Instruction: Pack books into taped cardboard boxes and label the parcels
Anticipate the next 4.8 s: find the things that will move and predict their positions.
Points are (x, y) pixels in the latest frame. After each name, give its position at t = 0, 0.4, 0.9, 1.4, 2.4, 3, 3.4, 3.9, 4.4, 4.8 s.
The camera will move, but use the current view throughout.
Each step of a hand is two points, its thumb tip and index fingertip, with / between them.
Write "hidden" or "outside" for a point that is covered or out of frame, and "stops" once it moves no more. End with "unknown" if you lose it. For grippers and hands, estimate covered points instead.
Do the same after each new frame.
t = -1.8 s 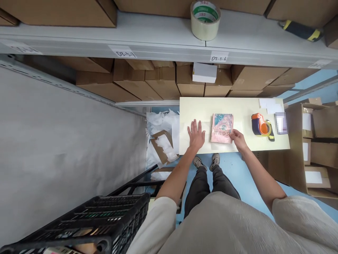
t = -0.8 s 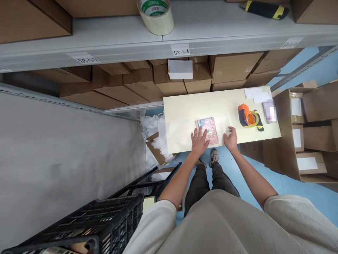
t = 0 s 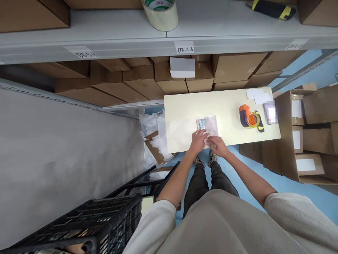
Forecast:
pink book: (208, 131) (208, 130) (206, 129) (195, 127) (185, 129) (206, 125) (208, 122) (214, 123) stops
translucent white wrapping sheet: (189, 134) (189, 133) (188, 133) (180, 132) (177, 129) (198, 125) (203, 122) (208, 124) stops
black and yellow utility knife: (260, 123) (260, 123) (260, 123) (260, 123) (260, 123) (260, 123) (260, 123) (260, 123) (259, 123) (274, 121)
left hand: (162, 140)/(170, 135) (169, 140)/(170, 134) (167, 136)/(169, 135) (156, 136)/(157, 135) (141, 139)/(139, 135) (158, 130)/(158, 131) (158, 129)/(160, 129) (164, 133)/(164, 129) (164, 134)/(163, 129) (163, 135)/(164, 129)
right hand: (171, 144)/(167, 141) (177, 134)/(179, 132) (170, 135)/(174, 133) (159, 136)/(155, 132) (157, 137)/(159, 130) (175, 131)/(179, 124) (177, 130)/(177, 124) (208, 126)/(205, 123) (214, 127)/(216, 126) (230, 124)/(229, 120)

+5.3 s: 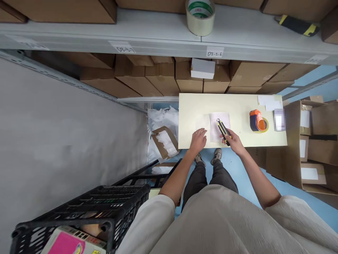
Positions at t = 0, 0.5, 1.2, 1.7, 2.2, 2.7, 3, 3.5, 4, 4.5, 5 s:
pink book: (220, 127) (220, 127) (220, 127) (220, 127) (220, 127) (220, 127) (220, 127) (220, 127) (220, 127) (226, 120) (228, 119)
translucent white wrapping sheet: (213, 128) (213, 128) (213, 128) (213, 128) (213, 128) (213, 128) (213, 128) (213, 128) (213, 128) (222, 120) (223, 120)
black and yellow utility knife: (223, 131) (202, 120) (203, 134) (206, 145) (235, 134) (289, 85) (331, 48) (314, 32) (318, 29) stops
left hand: (165, 138)/(168, 133) (150, 138)/(152, 132) (149, 138)/(152, 132) (149, 139)/(152, 133) (157, 138)/(157, 131) (162, 136)/(164, 130) (162, 136)/(163, 129) (161, 137)/(162, 129) (162, 140)/(164, 130) (164, 138)/(165, 129) (175, 140)/(178, 132)
right hand: (184, 134)/(182, 131) (163, 125)/(166, 128) (165, 140)/(167, 139) (167, 149)/(169, 150) (185, 137)/(184, 133) unknown

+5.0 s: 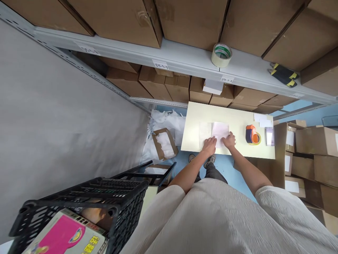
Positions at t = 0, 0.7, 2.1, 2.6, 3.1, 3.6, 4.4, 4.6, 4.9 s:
pink book: (220, 134) (215, 134) (200, 129) (188, 112) (190, 113) (217, 128) stops
translucent white wrapping sheet: (216, 134) (211, 134) (200, 129) (189, 112) (190, 113) (217, 128) stops
left hand: (174, 147)/(177, 140) (175, 134)/(176, 137) (158, 143)/(159, 134) (153, 135)/(154, 125) (155, 136)/(155, 127) (161, 138)/(162, 129) (161, 169)/(157, 160) (150, 194)/(143, 185) (127, 253)/(116, 246)
right hand: (182, 139)/(188, 133) (176, 132)/(178, 132) (169, 135)/(169, 136) (162, 123)/(162, 123) (165, 125)/(166, 123) (187, 142)/(186, 141) (174, 154)/(172, 152) (159, 173)/(157, 169) (131, 228)/(129, 219)

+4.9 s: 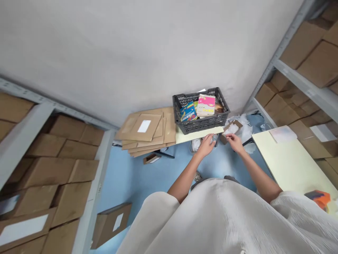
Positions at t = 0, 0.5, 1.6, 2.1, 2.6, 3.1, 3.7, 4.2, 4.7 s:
small cardboard box with white label: (139, 127) (139, 127) (111, 119) (113, 120) (108, 118) (114, 104) (202, 151) (264, 213) (281, 214)
left hand: (174, 142)/(175, 135) (134, 141)/(134, 135) (97, 137)/(99, 131) (90, 134)/(89, 129) (87, 132)/(82, 126) (91, 116)/(87, 108) (153, 128)/(154, 119) (196, 148)/(199, 141) (219, 147)/(222, 144)
right hand: (186, 139)/(185, 138) (147, 141)/(146, 141) (113, 138)/(115, 137) (115, 135)/(118, 132) (113, 130)/(116, 130) (124, 112)/(131, 112) (194, 144)/(197, 145) (231, 189)/(231, 187) (241, 187)/(244, 189)

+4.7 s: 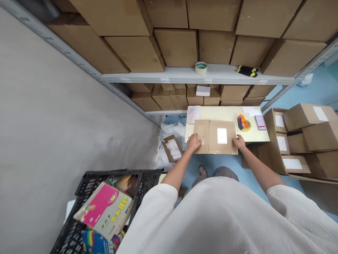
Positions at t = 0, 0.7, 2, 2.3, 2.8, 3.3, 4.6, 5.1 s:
small cardboard box with white label: (215, 137) (209, 126) (208, 121) (207, 119) (208, 120) (210, 117) (219, 112) (220, 113)
left hand: (160, 141)/(158, 135) (164, 130)/(163, 127) (168, 138)/(170, 126) (168, 137)/(170, 125) (168, 136)/(170, 126) (169, 115)/(172, 109) (170, 114)/(168, 111) (169, 115)/(170, 107)
right hand: (193, 140)/(195, 137) (183, 133)/(182, 129) (178, 124)/(176, 116) (178, 121)/(176, 114) (179, 116)/(178, 116) (180, 109)/(179, 111) (193, 110)/(193, 109) (194, 111)/(194, 106)

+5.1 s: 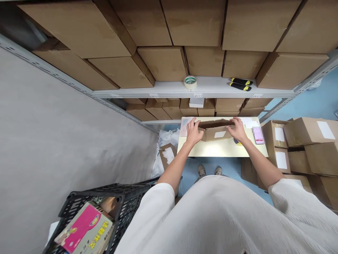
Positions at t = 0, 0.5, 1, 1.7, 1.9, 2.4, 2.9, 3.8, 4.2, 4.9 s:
small cardboard box with white label: (215, 131) (214, 132) (213, 132) (212, 134) (212, 134) (212, 135) (214, 137) (215, 135) (215, 141) (212, 140)
left hand: (160, 131)/(161, 123) (158, 131)/(157, 117) (158, 131)/(159, 124) (162, 139)/(159, 129) (162, 137)/(156, 129) (163, 131)/(160, 126) (165, 134)/(162, 127) (167, 129)/(163, 122) (167, 136)/(164, 128) (165, 133)/(166, 132)
right hand: (187, 127)/(188, 122) (190, 127)/(190, 123) (186, 128)/(188, 128) (187, 131)/(186, 124) (187, 131)/(186, 128) (184, 134)/(185, 130) (186, 137)/(187, 131) (187, 134)/(187, 127) (187, 140)/(187, 133) (188, 135)/(190, 132)

